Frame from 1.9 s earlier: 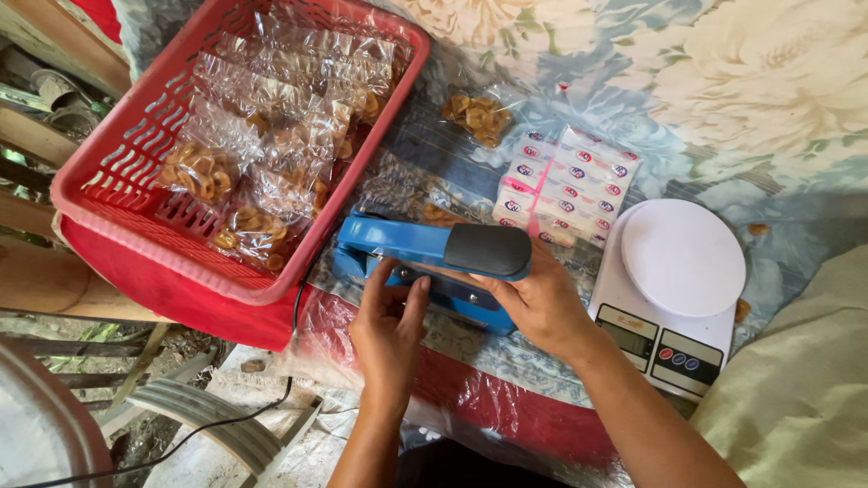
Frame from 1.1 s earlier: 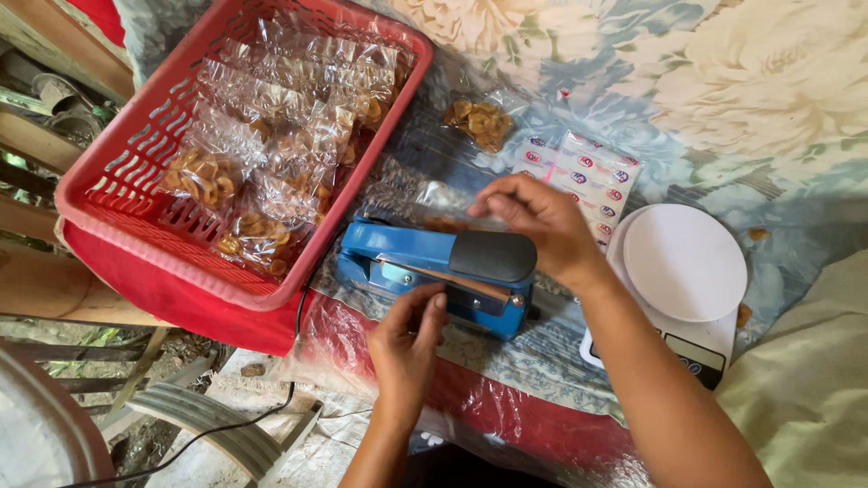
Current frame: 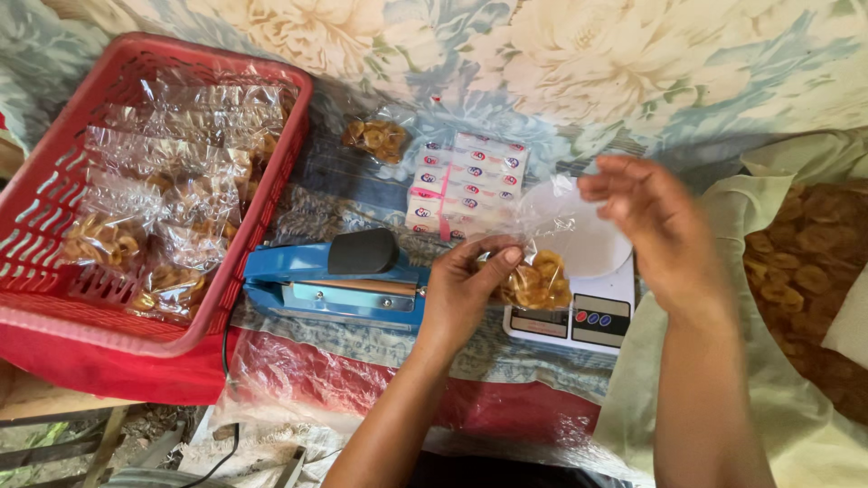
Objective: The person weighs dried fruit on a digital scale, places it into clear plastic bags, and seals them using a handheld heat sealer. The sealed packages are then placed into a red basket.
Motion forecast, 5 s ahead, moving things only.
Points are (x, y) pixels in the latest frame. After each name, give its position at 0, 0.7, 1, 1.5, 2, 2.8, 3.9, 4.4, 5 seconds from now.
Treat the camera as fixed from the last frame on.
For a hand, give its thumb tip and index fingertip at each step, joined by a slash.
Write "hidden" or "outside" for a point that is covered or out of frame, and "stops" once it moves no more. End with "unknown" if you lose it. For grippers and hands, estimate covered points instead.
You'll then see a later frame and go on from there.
sealed bag of banana chips: (540, 264) (534, 283) (534, 281) (532, 274) (529, 264) (372, 137) stops
left hand: (513, 255)/(516, 246) (517, 260)/(513, 221) (503, 247)/(520, 244) (503, 238)/(519, 231) (478, 223)/(484, 204) (475, 288)/(463, 251) (502, 300)/(502, 274) (503, 301)/(505, 274) (491, 296)/(490, 271)
right hand: (611, 203)/(604, 165) (581, 230)/(586, 203) (585, 222)/(588, 198) (591, 242)/(589, 204) (545, 274)/(536, 263) (402, 141)/(405, 113) (493, 216)/(485, 203) (484, 218)/(478, 198) (491, 237)/(491, 229)

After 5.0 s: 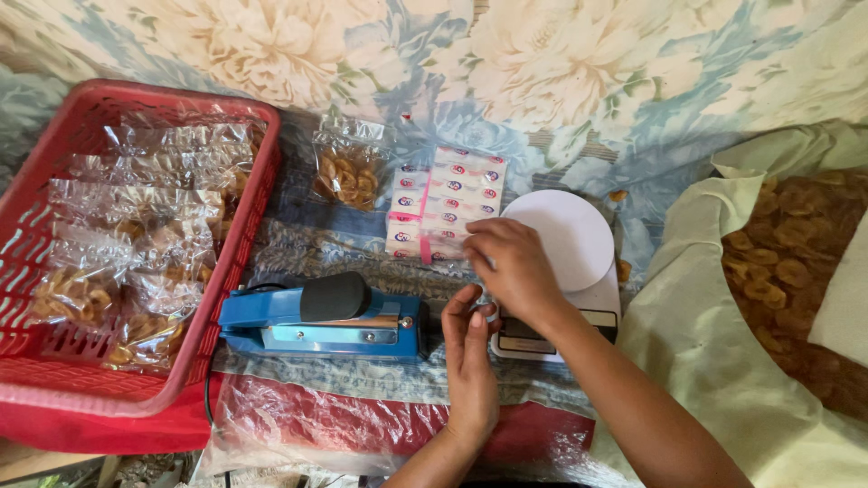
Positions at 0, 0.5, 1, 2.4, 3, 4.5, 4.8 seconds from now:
open clear plastic bag: (468, 252) (583, 269) (593, 304) (609, 308) (610, 288) (648, 259) (668, 242)
left hand: (475, 315)/(474, 289) (521, 244)/(533, 228) (585, 269)/(577, 295) (608, 280)/(608, 281) (608, 270)/(610, 262) (646, 235)/(639, 244) (686, 249)/(668, 241)
right hand: (471, 254)/(471, 246) (602, 291)/(602, 270) (611, 285)/(603, 282) (627, 283)/(619, 289) (623, 276)/(621, 255) (666, 260)/(669, 250) (675, 261)/(689, 240)

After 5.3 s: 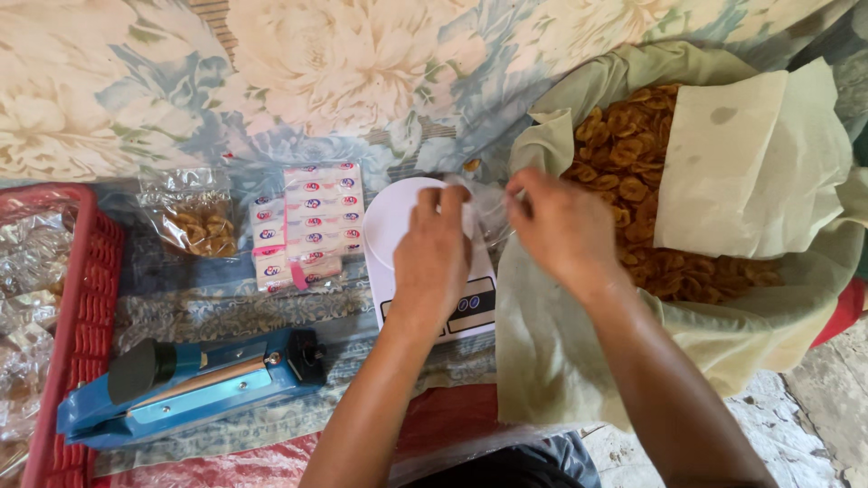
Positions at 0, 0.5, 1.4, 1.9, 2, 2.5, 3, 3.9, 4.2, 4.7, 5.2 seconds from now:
open clear plastic bag: (483, 206) (503, 212) (507, 208) (506, 208) (507, 207) (508, 212) (513, 209) (513, 205) (515, 206) (524, 187) (512, 217)
handful of banana chips: hidden hidden hidden hidden hidden (590, 191) (613, 165) (528, 173) (521, 184) (542, 200) (508, 236)
left hand: (458, 238)/(463, 196) (485, 222)/(494, 183) (485, 182)/(476, 178) (488, 184)/(480, 181) (489, 181)/(480, 179) (491, 183)/(483, 179) (495, 181)/(488, 178) (508, 167)/(502, 164) (506, 166)/(502, 160) (491, 151)/(485, 150) (494, 165)/(485, 165)
right hand: (507, 205)/(516, 194) (517, 200)/(524, 194) (585, 199)/(582, 172) (600, 204)/(580, 161) (600, 206)/(577, 164) (593, 213)/(584, 181) (616, 179)/(600, 171) (537, 201)/(540, 174) (522, 201)/(533, 179) (530, 173)/(531, 159) (590, 227)/(604, 202)

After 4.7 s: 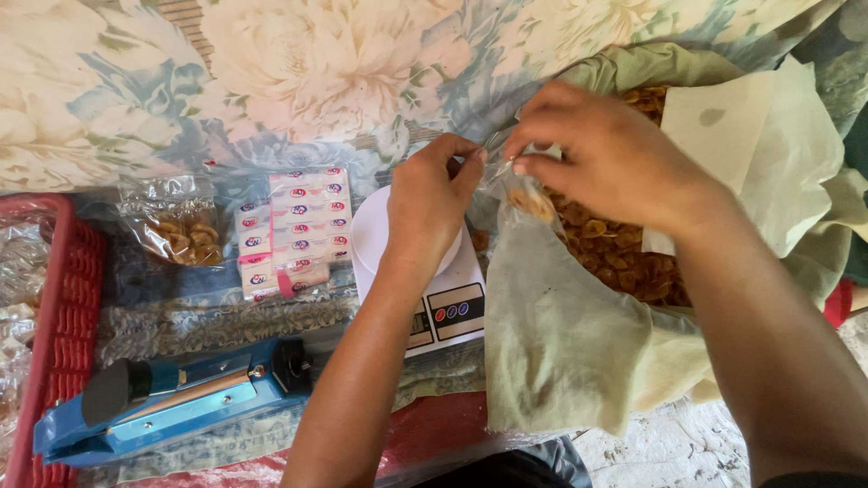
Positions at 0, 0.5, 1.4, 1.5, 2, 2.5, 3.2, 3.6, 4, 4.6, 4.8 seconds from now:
open clear plastic bag: (513, 190) (502, 220) (505, 218) (503, 220) (473, 218) (457, 206) (469, 211) (469, 210) (457, 210) stops
handful of banana chips: (530, 203) (498, 239) (502, 240) (507, 238) (476, 239) hidden hidden hidden hidden hidden hidden
handful of banana chips: hidden hidden (538, 139) (505, 156) hidden hidden hidden hidden hidden hidden hidden
handful of banana chips: hidden hidden hidden hidden hidden hidden (570, 202) (499, 166) (447, 207) (447, 216) (452, 218)
left hand: (480, 155)/(474, 154) (483, 169)/(474, 169) (491, 174)/(481, 180) (485, 171)/(479, 173) (464, 170)/(469, 174) (429, 174)/(442, 180) (442, 178)/(453, 186) (445, 181)/(452, 183) (428, 176)/(437, 177) (433, 180)/(439, 184) (439, 183)/(443, 186)
right hand: (518, 176)/(519, 163) (581, 230)/(594, 205) (550, 141)/(547, 116) (514, 163)/(514, 138) (485, 197)/(483, 176) (609, 223)/(602, 197) (576, 217)/(576, 203) (516, 168)/(515, 154) (452, 216)/(462, 207) (594, 162)/(580, 144) (596, 190)/(576, 156)

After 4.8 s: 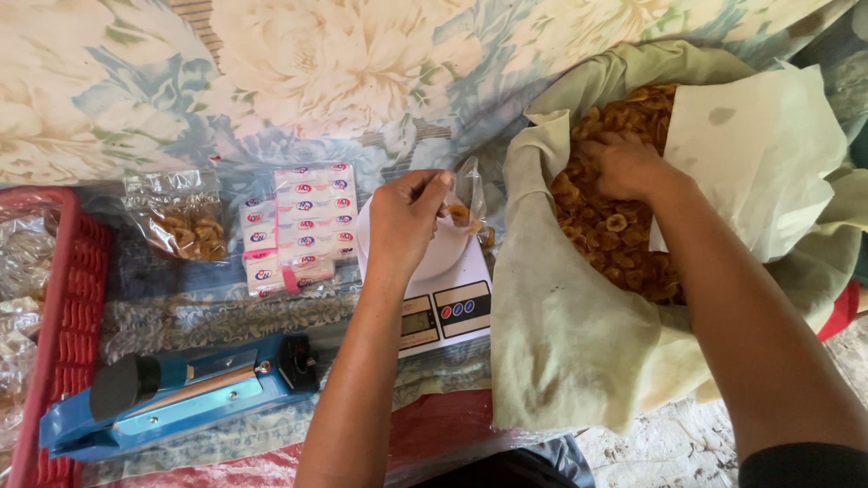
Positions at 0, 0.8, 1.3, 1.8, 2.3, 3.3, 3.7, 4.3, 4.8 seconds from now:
open clear plastic bag: (462, 203) (471, 206) (471, 208) (473, 210) (473, 211) (451, 215) (447, 217) (452, 213) (432, 216)
handful of banana chips: hidden hidden (578, 181) (581, 186) (606, 180) (442, 195) hidden hidden hidden
left hand: (446, 177)/(450, 179) (453, 180)/(459, 182) (452, 182)/(459, 183) (454, 185)/(461, 184) (451, 186)/(459, 185) (428, 172)/(438, 180) (416, 176)/(427, 178) (419, 176)/(429, 177) (411, 178)/(422, 180)
right hand: (603, 184)/(583, 148) (597, 178)/(572, 155) (582, 210)/(572, 167) (584, 210)/(572, 178) (600, 182)/(592, 174) (445, 212)/(438, 177) (439, 199)/(427, 170) (448, 179)/(442, 169) (631, 119)/(621, 113)

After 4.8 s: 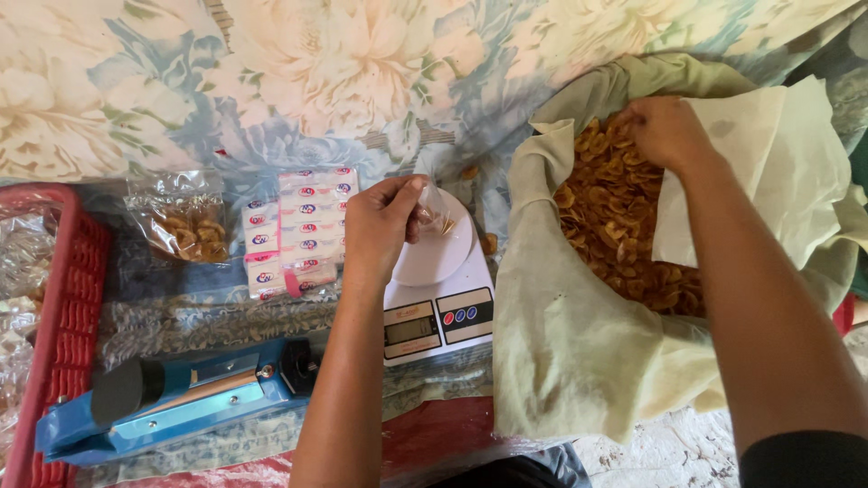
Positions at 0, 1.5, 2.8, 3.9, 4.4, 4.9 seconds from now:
handful of banana chips: hidden (613, 133) (570, 178) (602, 126) (425, 182) (437, 214)
left hand: (418, 179)/(428, 182) (429, 188)/(437, 188) (438, 190)/(447, 186) (431, 191)/(434, 185) (414, 189)/(426, 191) (417, 185)/(425, 189)
right hand: (629, 128)/(619, 123) (613, 143)/(616, 134) (571, 179)/(582, 157) (607, 124)/(596, 114) (423, 196)/(413, 166) (447, 208)/(433, 186)

